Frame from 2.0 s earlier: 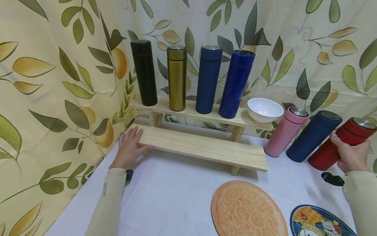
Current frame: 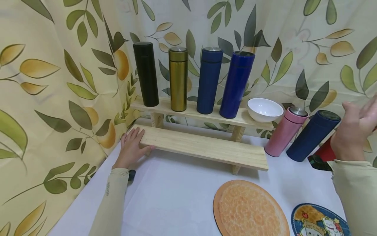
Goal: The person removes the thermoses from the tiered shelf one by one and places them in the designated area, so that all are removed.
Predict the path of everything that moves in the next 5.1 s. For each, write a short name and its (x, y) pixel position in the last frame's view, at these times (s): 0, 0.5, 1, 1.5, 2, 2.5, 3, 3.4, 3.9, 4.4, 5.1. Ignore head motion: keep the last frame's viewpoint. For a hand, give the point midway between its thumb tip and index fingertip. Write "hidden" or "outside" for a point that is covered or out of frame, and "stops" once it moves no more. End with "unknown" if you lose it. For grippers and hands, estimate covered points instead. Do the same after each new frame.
glossy royal blue thermos: (237, 85) (237, 85) (237, 85) (237, 85) (237, 85) (237, 85) (239, 87) (242, 89) (247, 101) (256, 119) (275, 130)
right hand: (372, 92) (310, 82) (261, 74) (248, 71) (240, 72) (240, 74) (242, 74) (246, 75) (250, 87) (259, 107) (278, 117)

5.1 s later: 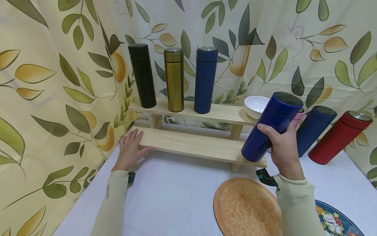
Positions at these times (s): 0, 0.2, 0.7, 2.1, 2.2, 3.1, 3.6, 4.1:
glossy royal blue thermos: (271, 127) (279, 127) (294, 128) (293, 141) (292, 142) (293, 144) (292, 139) (292, 139)
right hand: (274, 114) (282, 113) (298, 114) (298, 130) (297, 131) (300, 132) (320, 122) (329, 115)

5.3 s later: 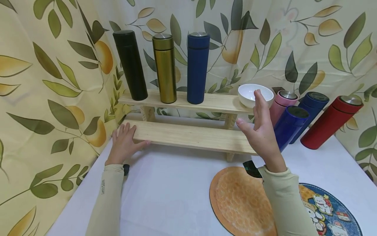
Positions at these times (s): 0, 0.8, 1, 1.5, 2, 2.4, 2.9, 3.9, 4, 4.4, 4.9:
matte navy thermos with silver top: (197, 68) (197, 68) (197, 68) (197, 68) (197, 68) (197, 68) (199, 70) (207, 82) (210, 84) (213, 98) (219, 114)
right hand: (253, 105) (228, 87) (226, 78) (220, 60) (214, 48) (208, 47) (203, 51) (210, 62) (212, 64) (215, 78) (220, 97)

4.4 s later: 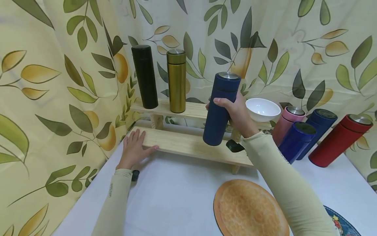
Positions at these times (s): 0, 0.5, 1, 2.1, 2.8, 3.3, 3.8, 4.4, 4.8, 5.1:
matte navy thermos with silver top: (221, 109) (227, 124) (239, 135) (283, 152) (311, 155) (330, 155) (334, 156) (326, 153) stops
right hand: (223, 91) (228, 109) (239, 120) (284, 132) (315, 134) (338, 134) (346, 137) (336, 137) (332, 137) (333, 139)

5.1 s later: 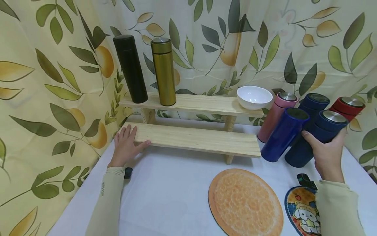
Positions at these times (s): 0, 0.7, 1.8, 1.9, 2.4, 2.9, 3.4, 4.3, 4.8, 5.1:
right hand: (325, 124) (318, 130) (349, 118) (352, 117) (361, 114) (359, 111) (337, 112) (263, 125) (240, 118) (225, 115)

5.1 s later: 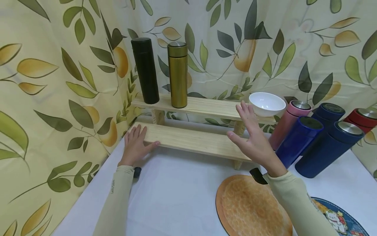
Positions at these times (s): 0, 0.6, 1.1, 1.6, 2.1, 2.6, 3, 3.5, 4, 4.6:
gold thermos: (178, 75) (178, 75) (178, 75) (178, 75) (178, 75) (178, 75) (178, 76) (180, 77) (189, 78) (194, 94)
right hand: (238, 119) (216, 115) (208, 104) (201, 85) (193, 72) (182, 65) (180, 64) (182, 65) (189, 67) (195, 83)

